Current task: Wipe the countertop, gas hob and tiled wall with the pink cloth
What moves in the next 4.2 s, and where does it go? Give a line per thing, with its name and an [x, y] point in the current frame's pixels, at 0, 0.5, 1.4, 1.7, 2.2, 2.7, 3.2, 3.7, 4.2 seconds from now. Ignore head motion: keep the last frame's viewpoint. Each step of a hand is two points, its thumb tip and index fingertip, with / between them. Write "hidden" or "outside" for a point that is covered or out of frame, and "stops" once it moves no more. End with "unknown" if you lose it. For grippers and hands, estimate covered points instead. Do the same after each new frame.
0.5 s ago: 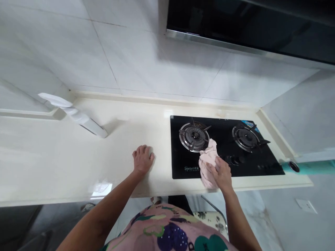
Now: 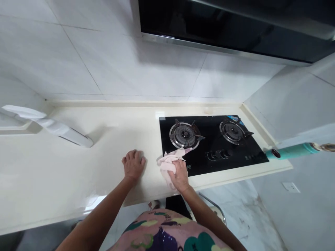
pink cloth with purple stripe: [171, 165] [198, 164] [170, 174] [211, 171] [160, 174] [176, 168] [168, 158] [164, 170] [164, 165]
left hand: [142, 158]/[141, 153] [142, 158]/[140, 153] [142, 157]/[141, 153] [143, 157]/[141, 152] [143, 158]/[141, 153] [132, 167]/[132, 163] [169, 173]/[171, 163] [156, 177]/[160, 163] [159, 174]/[157, 156]
right hand: [171, 169]/[171, 163] [216, 154]/[218, 149] [173, 174]/[176, 166] [214, 169]/[218, 166] [162, 183]/[165, 175] [187, 158]/[185, 156] [173, 171]/[172, 161] [174, 173]/[169, 166] [170, 153]/[164, 155]

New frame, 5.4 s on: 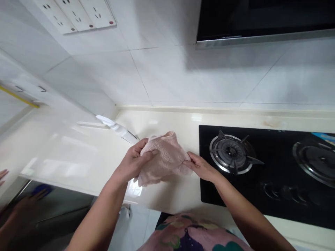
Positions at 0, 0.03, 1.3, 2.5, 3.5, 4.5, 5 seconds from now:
pink cloth with purple stripe: [163, 158] [162, 158] [171, 163] [180, 161] [165, 137] [121, 175] [189, 210]
left hand: [159, 153]/[155, 151] [157, 152]/[155, 151] [172, 177]/[178, 165] [188, 177]/[192, 161] [173, 147]/[171, 136] [130, 177]/[126, 167] [195, 233]/[196, 212]
right hand: [183, 162]/[185, 165] [182, 163]/[183, 165] [210, 181]/[210, 174] [209, 182]/[211, 174] [210, 184]/[214, 173] stops

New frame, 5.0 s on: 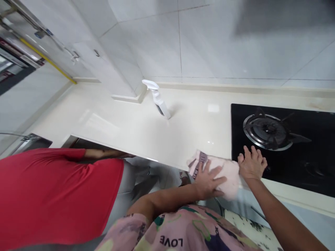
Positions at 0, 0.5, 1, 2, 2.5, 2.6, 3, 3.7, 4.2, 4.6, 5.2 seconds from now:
pink cloth with purple stripe: [216, 175] [169, 158] [182, 162] [242, 166] [239, 165] [242, 165] [226, 160] [224, 108] [224, 152] [279, 172] [225, 152]
left hand: [221, 193]/[223, 177] [166, 166]/[173, 159] [182, 174]/[191, 161] [234, 178]/[247, 168] [186, 141]/[187, 135] [184, 139]/[184, 133] stops
right hand: [241, 155]/[245, 147] [241, 154]/[244, 147] [241, 153]/[241, 145] [268, 167]/[268, 164] [242, 156]/[258, 153] [244, 153]/[262, 151] [218, 153]/[227, 144] [220, 103]/[227, 98] [220, 153]/[221, 143] [280, 167]/[282, 161] [213, 156]/[214, 145]

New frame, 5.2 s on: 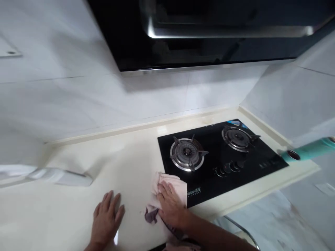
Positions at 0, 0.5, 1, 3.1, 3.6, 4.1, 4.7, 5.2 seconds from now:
pink cloth with purple stripe: [169, 198] [157, 164] [140, 165] [101, 249] outside outside outside outside
left hand: [119, 207]/[119, 195] [122, 211]/[121, 199] [121, 211]/[122, 200] [115, 247]/[106, 229] outside/[38, 243] outside outside outside
right hand: [157, 212]/[156, 195] [150, 163]/[151, 151] [129, 168]/[131, 155] unknown

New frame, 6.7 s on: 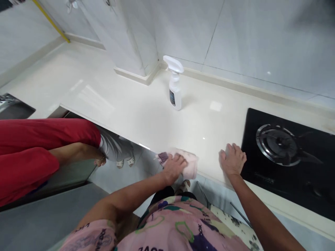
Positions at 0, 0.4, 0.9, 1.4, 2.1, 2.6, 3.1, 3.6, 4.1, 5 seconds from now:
pink cloth with purple stripe: [181, 164] [215, 179] [214, 174] [210, 163] [212, 148] [214, 148] [214, 147] [217, 149] [226, 107] [176, 115]
white spray bottle: [175, 85] [175, 85] [175, 85] [175, 85] [173, 85] [135, 91] [117, 84] stops
left hand: [181, 166]/[185, 163] [217, 183]/[220, 180] [202, 182]/[208, 173] [171, 151]/[172, 143] [180, 102]/[171, 91] [148, 103]/[140, 97] [130, 95]/[124, 91] [154, 122]/[153, 115] [161, 139]/[162, 133] [182, 121]/[181, 108]
right hand: [222, 151]/[227, 145] [250, 176]/[246, 168] [207, 181]/[216, 169] [209, 153]/[218, 143] [208, 144]/[220, 140] [210, 144]/[221, 139] [209, 144]/[220, 140] [210, 140]/[221, 136] [217, 97]/[227, 94] [224, 114]/[228, 113]

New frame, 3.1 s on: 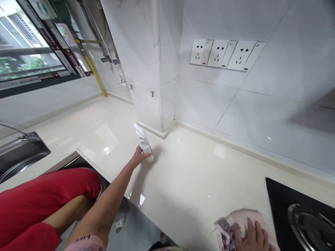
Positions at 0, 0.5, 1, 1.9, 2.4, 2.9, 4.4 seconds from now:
pink cloth with purple stripe: [243, 231] [249, 238] [244, 172] [192, 175] [216, 165] [180, 136] [206, 157]
left hand: [151, 153]/[146, 146] [171, 184]/[171, 175] [178, 211]/[180, 202] [199, 184]/[197, 167] [228, 172]/[226, 160] [188, 137]/[183, 130] [215, 160]/[214, 152]
right hand: [237, 226]/[248, 220] [237, 220]/[249, 213] [233, 159]/[241, 157] [245, 182]/[247, 178] [244, 184]/[250, 180] [245, 185]/[251, 181] [243, 183]/[248, 179]

